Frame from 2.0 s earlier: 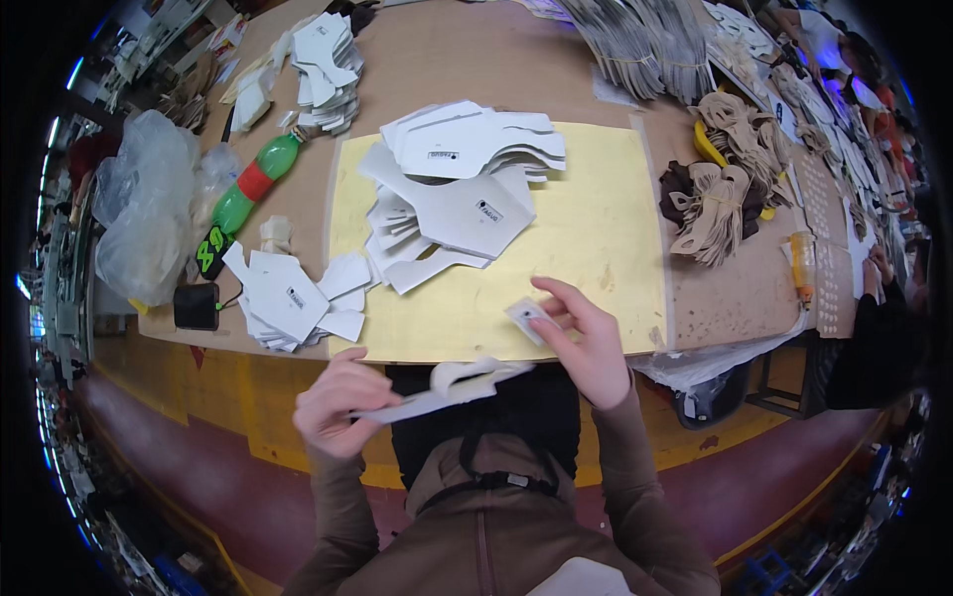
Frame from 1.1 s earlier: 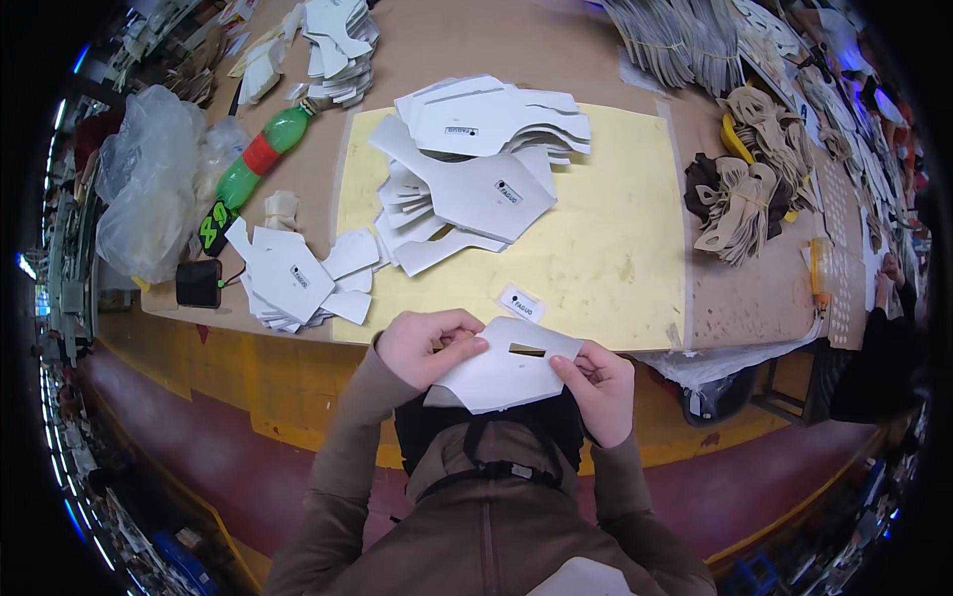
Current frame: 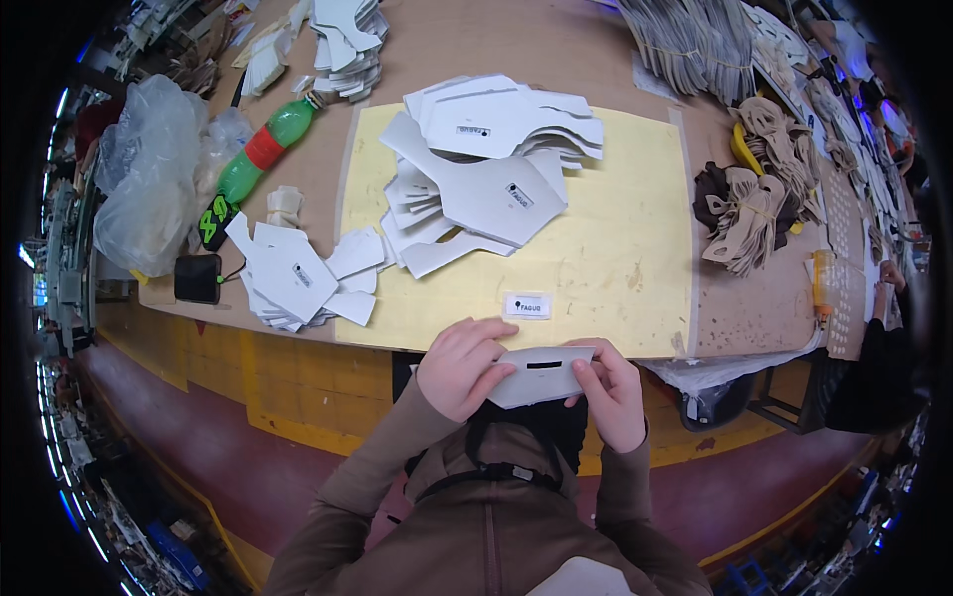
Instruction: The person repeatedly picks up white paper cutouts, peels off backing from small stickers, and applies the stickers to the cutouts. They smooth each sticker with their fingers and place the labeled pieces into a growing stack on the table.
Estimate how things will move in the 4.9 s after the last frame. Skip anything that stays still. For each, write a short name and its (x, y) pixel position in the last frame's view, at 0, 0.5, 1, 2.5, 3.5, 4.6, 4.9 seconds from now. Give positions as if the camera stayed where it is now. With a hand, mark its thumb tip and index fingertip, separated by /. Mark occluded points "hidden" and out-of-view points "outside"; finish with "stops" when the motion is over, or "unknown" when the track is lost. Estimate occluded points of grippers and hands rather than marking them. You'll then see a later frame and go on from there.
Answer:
white shoe-panel cutout: (530, 378) (510, 338) (518, 336) stops
left hand: (507, 366)/(495, 354) (502, 331)/(491, 314) (502, 326)/(492, 315) stops
right hand: (573, 364)/(562, 352) (566, 325)/(568, 303) (567, 323)/(562, 311) (562, 331)/(561, 314) stops

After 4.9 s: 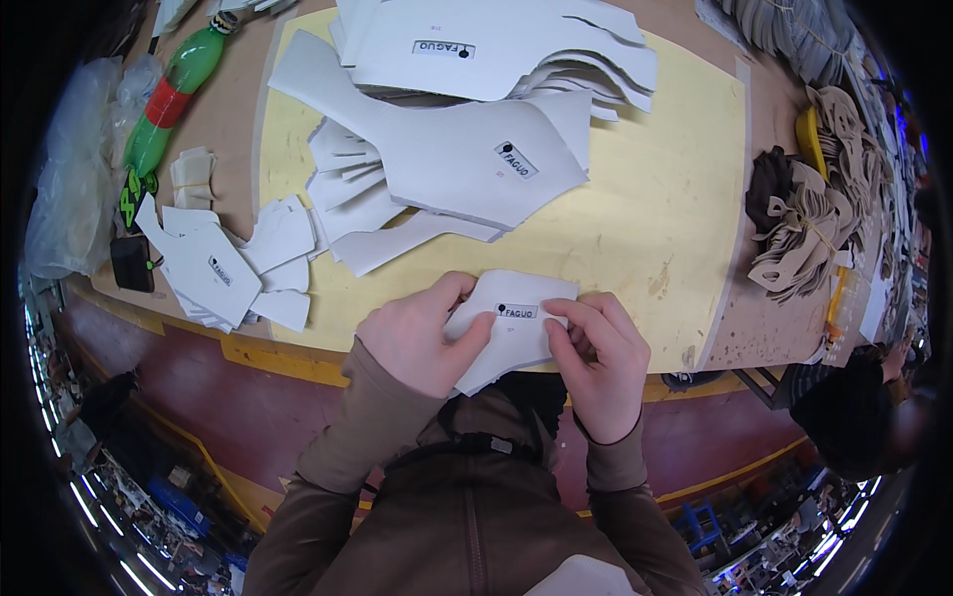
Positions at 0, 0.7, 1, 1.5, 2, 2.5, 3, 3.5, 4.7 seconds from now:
right hand: (553, 325)/(550, 306) (555, 326)/(551, 305) (555, 327)/(551, 306) (556, 330)/(551, 312) (545, 342)/(542, 320) (547, 342)/(541, 324) (547, 341)/(542, 327) (548, 339)/(544, 326) (551, 354)/(535, 331)

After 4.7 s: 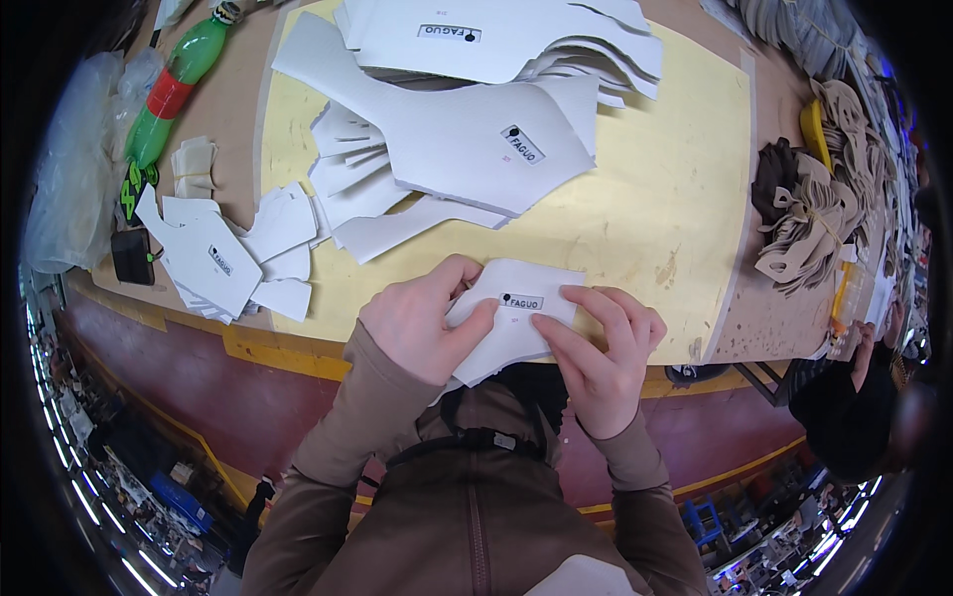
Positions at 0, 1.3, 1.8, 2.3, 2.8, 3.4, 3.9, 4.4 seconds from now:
left hand: (489, 305)/(469, 285) (483, 307)/(469, 285) (484, 300)/(474, 280) (478, 306)/(475, 268) (477, 327)/(492, 289) (476, 339)/(492, 293) (475, 339)/(498, 291) (475, 339)/(501, 292)
right hand: (557, 346)/(541, 321) (546, 347)/(526, 319) (546, 346)/(526, 320) (550, 343)/(525, 318) (541, 340)/(521, 312) (553, 340)/(545, 301) (541, 335)/(525, 299) (530, 335)/(522, 301)

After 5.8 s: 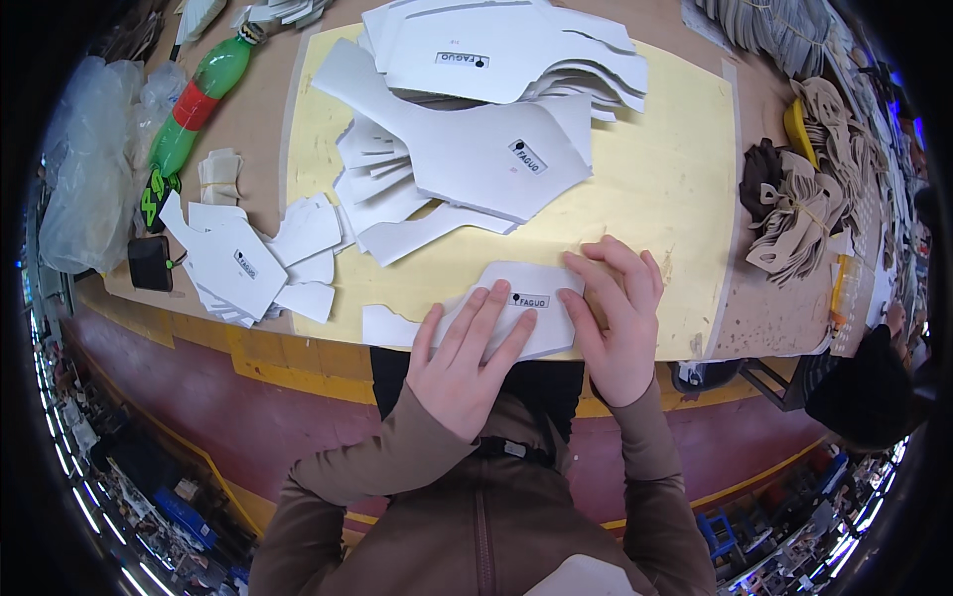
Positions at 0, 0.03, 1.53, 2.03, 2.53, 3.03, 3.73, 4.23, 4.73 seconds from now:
white shoe-panel cutout: (514, 316) (513, 316) (514, 311) (514, 311) (514, 310) (514, 310) (511, 299) (512, 302) (517, 351)
small FAGUO logo sticker: (530, 299) (530, 301) (527, 297) (528, 295) (529, 296) (527, 296) (527, 284) (528, 285) (543, 336)
left hand: (489, 360)/(528, 313) (490, 361)/(528, 315) (493, 352)/(537, 298) (488, 354)/(536, 309) (484, 358)/(535, 314) (487, 355)/(513, 312) (477, 351)/(505, 308) (480, 377)/(477, 322) (428, 355)/(460, 318)
right hand: (562, 296)/(564, 273) (566, 294)/(569, 269) (565, 311)/(578, 309) (565, 307)/(584, 299) (560, 313)/(556, 293) (557, 313)/(541, 280) (570, 342)/(546, 300) (600, 353)/(587, 338) (596, 372)/(617, 339)

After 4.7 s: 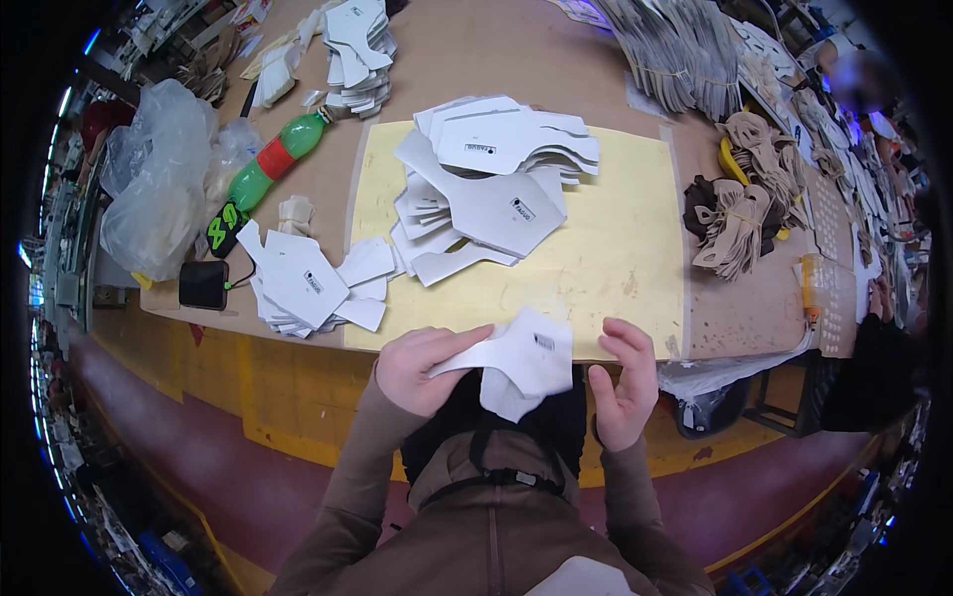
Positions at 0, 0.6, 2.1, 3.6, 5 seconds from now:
white shoe-panel cutout: (524, 355) (557, 312) (531, 318) stops
left hand: (455, 361)/(481, 330) (515, 348)/(528, 329) (516, 331)/(523, 309) (536, 332)/(550, 295) (543, 325)/(553, 282)
right hand: (588, 367)/(600, 337) (673, 348)/(668, 339) (571, 332)/(558, 299) (572, 333)/(564, 288) (590, 327)/(586, 316)

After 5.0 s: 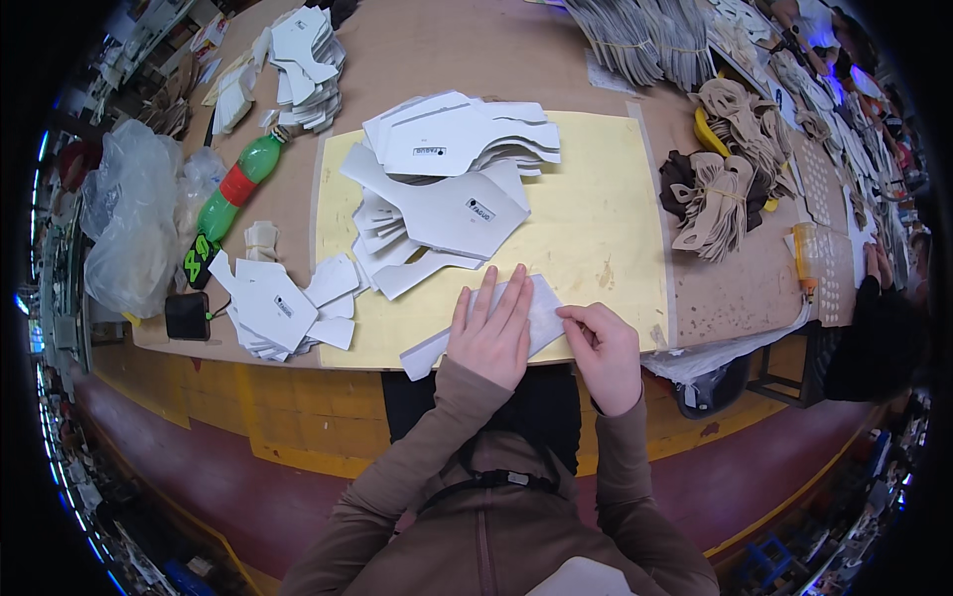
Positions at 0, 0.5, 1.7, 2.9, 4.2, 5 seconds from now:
white shoe-panel cutout: (509, 317) (509, 317) (464, 361) (266, 282) stops
white shoe-panel cutout with logo: (462, 212) (462, 212) (462, 212) (487, 290) (495, 309) (535, 329)
left hand: (519, 325)/(525, 281) (524, 329)/(521, 275) (435, 364)/(463, 340) (413, 289)/(412, 281) (531, 375)/(527, 368) (535, 361)/(537, 349)
right hand: (569, 324)/(563, 312) (516, 355)/(523, 305) (561, 364)/(566, 325) (545, 315)/(546, 275) (555, 356)/(550, 352) (566, 344)/(559, 342)

